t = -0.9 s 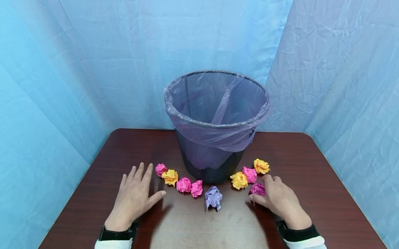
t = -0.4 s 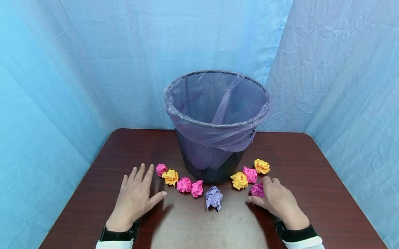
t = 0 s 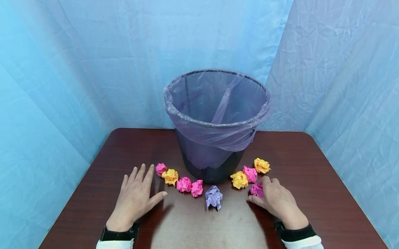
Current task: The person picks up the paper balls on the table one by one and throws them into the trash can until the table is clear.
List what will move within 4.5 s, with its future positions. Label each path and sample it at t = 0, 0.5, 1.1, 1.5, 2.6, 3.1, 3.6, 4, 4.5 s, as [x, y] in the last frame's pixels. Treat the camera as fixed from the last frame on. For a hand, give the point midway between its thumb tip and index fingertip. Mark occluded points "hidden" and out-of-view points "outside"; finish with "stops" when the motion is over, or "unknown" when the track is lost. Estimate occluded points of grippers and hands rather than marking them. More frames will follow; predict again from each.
magenta crumpled paper ball: [257, 190] [257, 190] [257, 190] [257, 190] [255, 191] [254, 191] [254, 190] [256, 186] [261, 175]
right hand: [256, 192] [256, 192] [257, 193] [257, 193] [254, 192] [253, 192] [253, 192] [255, 188] [259, 175]

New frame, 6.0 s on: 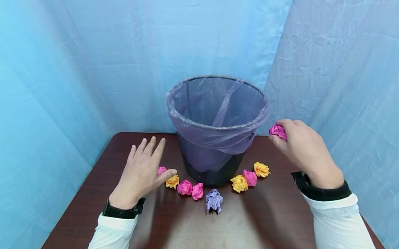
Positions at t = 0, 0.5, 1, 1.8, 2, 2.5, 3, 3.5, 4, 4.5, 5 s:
magenta crumpled paper ball: [278, 132] [286, 115] [281, 99] [258, 101] [256, 102] [254, 103] [251, 111] [218, 159] stops
right hand: [275, 132] [282, 115] [276, 99] [252, 101] [251, 101] [249, 102] [249, 102] [252, 102] [260, 103] [267, 108] [270, 116]

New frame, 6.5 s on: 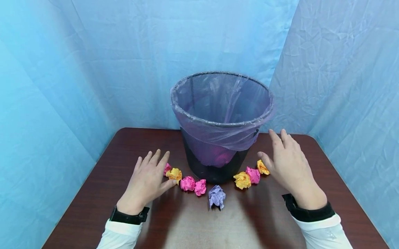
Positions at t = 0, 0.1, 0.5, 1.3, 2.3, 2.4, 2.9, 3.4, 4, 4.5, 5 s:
left hand: [173, 167] [174, 168] [177, 171] [179, 175] [181, 177] stops
right hand: [267, 143] [266, 144] [265, 147] [262, 154] [259, 157] [258, 158] [256, 162] [255, 164] [250, 167] [248, 170] [247, 171]

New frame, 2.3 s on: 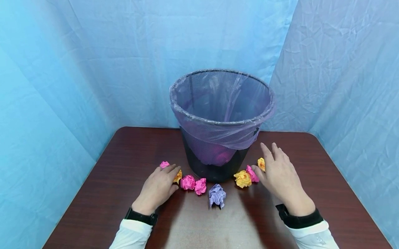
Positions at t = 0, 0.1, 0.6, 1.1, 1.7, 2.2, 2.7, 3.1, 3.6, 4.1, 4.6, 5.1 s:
yellow crumpled paper ball: [178, 176] [178, 176] [178, 176] [178, 176] [178, 176] [178, 178] [178, 180] [177, 182] [176, 184] [176, 185] [173, 183] [171, 175]
left hand: [181, 176] [180, 177] [180, 177] [180, 178] [179, 177] [178, 177] [178, 177] [176, 179] [175, 181] [175, 182] [173, 182] [172, 174]
right hand: [259, 156] [259, 157] [257, 160] [255, 163] [251, 165] [249, 168] [248, 170] unknown

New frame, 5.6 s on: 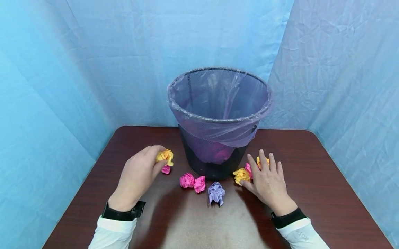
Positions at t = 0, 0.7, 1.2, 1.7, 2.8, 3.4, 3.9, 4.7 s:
yellow crumpled paper ball: [165, 157] [159, 143] [157, 130] [154, 116] [179, 88] [192, 91] [195, 97] [194, 99]
left hand: [167, 158] [160, 143] [158, 130] [156, 116] [180, 88] [193, 91] [196, 95] [197, 95]
right hand: [246, 168] [248, 161] [249, 156] [248, 154] unknown

